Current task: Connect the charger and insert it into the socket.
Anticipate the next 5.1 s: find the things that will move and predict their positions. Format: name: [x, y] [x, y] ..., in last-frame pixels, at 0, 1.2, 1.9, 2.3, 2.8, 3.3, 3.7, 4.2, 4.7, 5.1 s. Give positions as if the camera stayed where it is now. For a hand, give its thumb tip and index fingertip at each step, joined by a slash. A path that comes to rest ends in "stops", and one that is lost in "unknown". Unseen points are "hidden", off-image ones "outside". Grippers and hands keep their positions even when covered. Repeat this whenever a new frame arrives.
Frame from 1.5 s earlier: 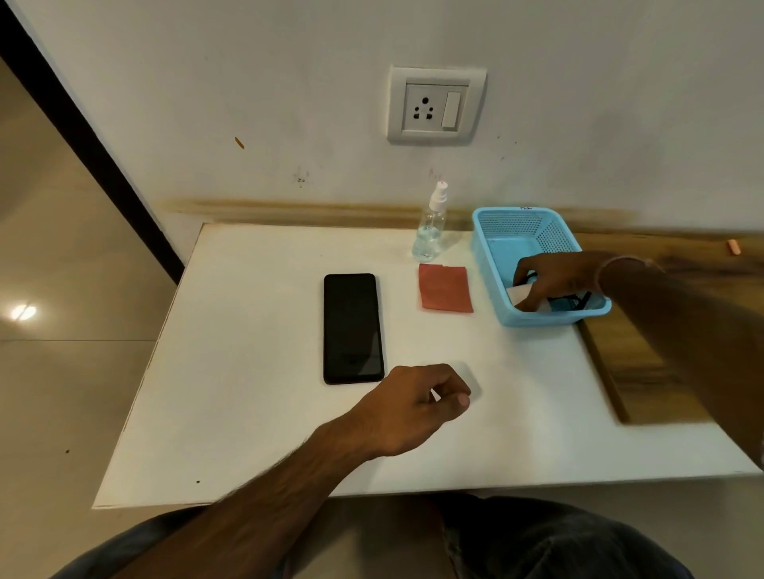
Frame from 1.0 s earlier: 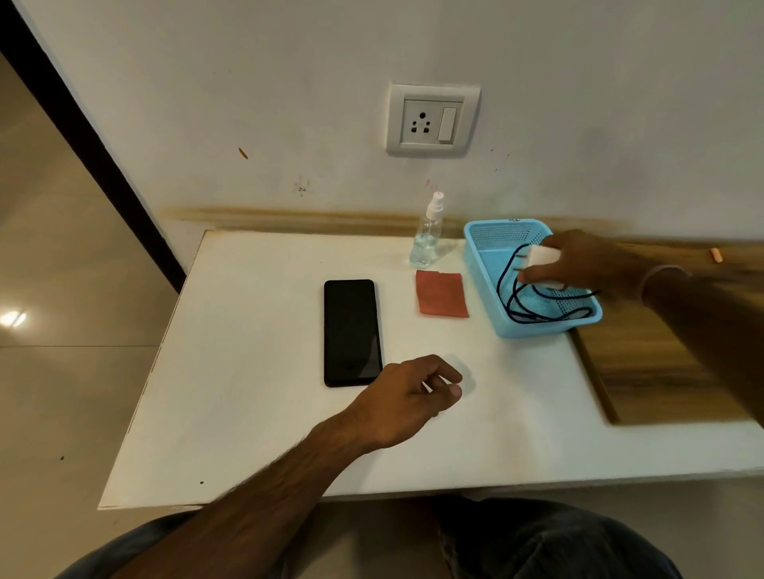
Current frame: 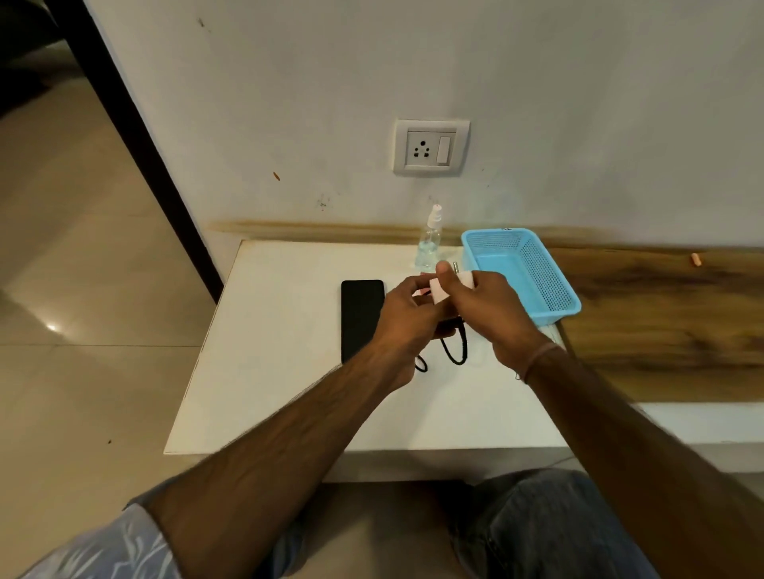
white charger adapter: [450, 288] [306, 241] [294, 231] [341, 215] [394, 178] [418, 164] [423, 169] [422, 164] stops
black charging cable: [448, 346] [443, 324] [440, 329] [452, 326] [453, 320] [446, 311] stops
left hand: [458, 303]/[442, 284] [306, 250]/[309, 243] [292, 237]/[292, 230] [340, 220]/[331, 215] [396, 185]/[379, 179] [413, 177]/[403, 169] [423, 176]/[413, 175] [423, 169]/[414, 173] [422, 162]/[415, 171] [423, 160]/[412, 178]
right hand: [444, 257]/[442, 291] [498, 317]/[472, 339] [574, 345]/[595, 370] [535, 280]/[541, 269] [406, 175]/[405, 187] [429, 157]/[436, 159] [436, 159]/[440, 165] [435, 151]/[437, 162] [433, 146]/[432, 166] [434, 146]/[431, 166]

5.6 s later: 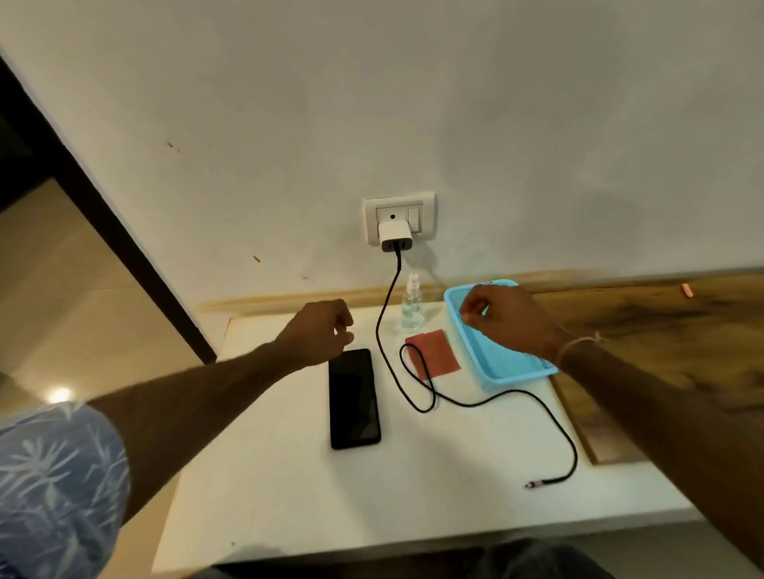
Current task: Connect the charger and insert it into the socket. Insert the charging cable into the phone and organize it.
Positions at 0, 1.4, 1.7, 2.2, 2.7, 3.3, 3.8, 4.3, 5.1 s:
black charging cable: [434, 393] [412, 377] [396, 385] [386, 391] [389, 388] [386, 391] [386, 393] [387, 393] [393, 397]
black smartphone: [353, 399] [366, 403] [362, 402] [346, 397] [351, 385] stops
left hand: [347, 342]/[348, 331] [373, 444]/[392, 381] [384, 435]/[368, 366] [376, 418]/[331, 362] [378, 408]/[336, 355] [375, 407]/[331, 356] [374, 407]/[331, 356] [376, 406]/[331, 356] [380, 409]/[338, 357]
right hand: [470, 327]/[469, 326] [436, 419]/[436, 419] [408, 408]/[404, 397] [377, 375]/[373, 366] [363, 351]/[357, 348] [356, 356]/[353, 354] [352, 359]/[349, 355] [354, 360]/[348, 357] [349, 367]/[356, 348]

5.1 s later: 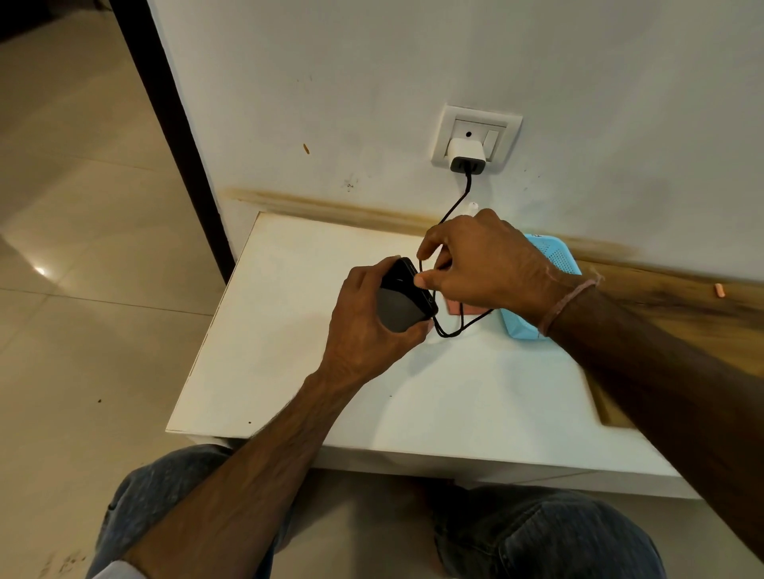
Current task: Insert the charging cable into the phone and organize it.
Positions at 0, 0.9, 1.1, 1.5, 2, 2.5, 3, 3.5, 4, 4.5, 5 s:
black charging cable: [444, 316] [432, 330] [427, 319] [416, 289] [410, 285] [423, 271] [425, 267] [425, 267] [425, 267] [423, 268] [428, 281]
black smartphone: [403, 297] [353, 296] [342, 278] [337, 235] stops
left hand: [428, 325]/[393, 264] [303, 293]/[302, 282] [293, 271]/[290, 264] [307, 231]/[296, 224] [308, 228]/[300, 231] [336, 249]/[313, 224] [383, 313]/[385, 274] [383, 313]/[386, 274] [384, 314]/[385, 274] [383, 314]/[386, 275] [403, 303]/[387, 275]
right hand: [413, 273]/[421, 256] [386, 299]/[400, 283] [359, 307]/[380, 269] [365, 260]/[376, 234] [368, 259]/[376, 227] [373, 253]/[385, 223] [476, 205]/[478, 191] [485, 172]/[476, 155] [491, 193]/[489, 171] [470, 307]/[463, 294] [462, 310]/[458, 315]

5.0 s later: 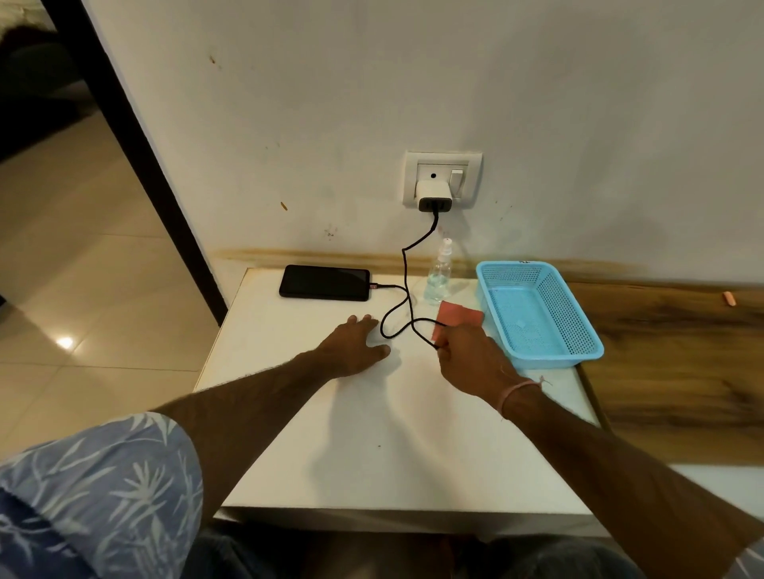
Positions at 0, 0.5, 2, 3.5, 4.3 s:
black charging cable: [412, 320] [383, 347] [327, 309] [332, 314] [330, 316]
left hand: [388, 345]/[372, 318] [358, 377]/[371, 383] [283, 305]/[284, 302] [313, 311]/[303, 292] [316, 322]/[304, 288]
right hand: [447, 347]/[444, 353] [362, 393]/[352, 386] [370, 307]/[366, 302] [339, 316]/[348, 296] [340, 325]/[343, 297]

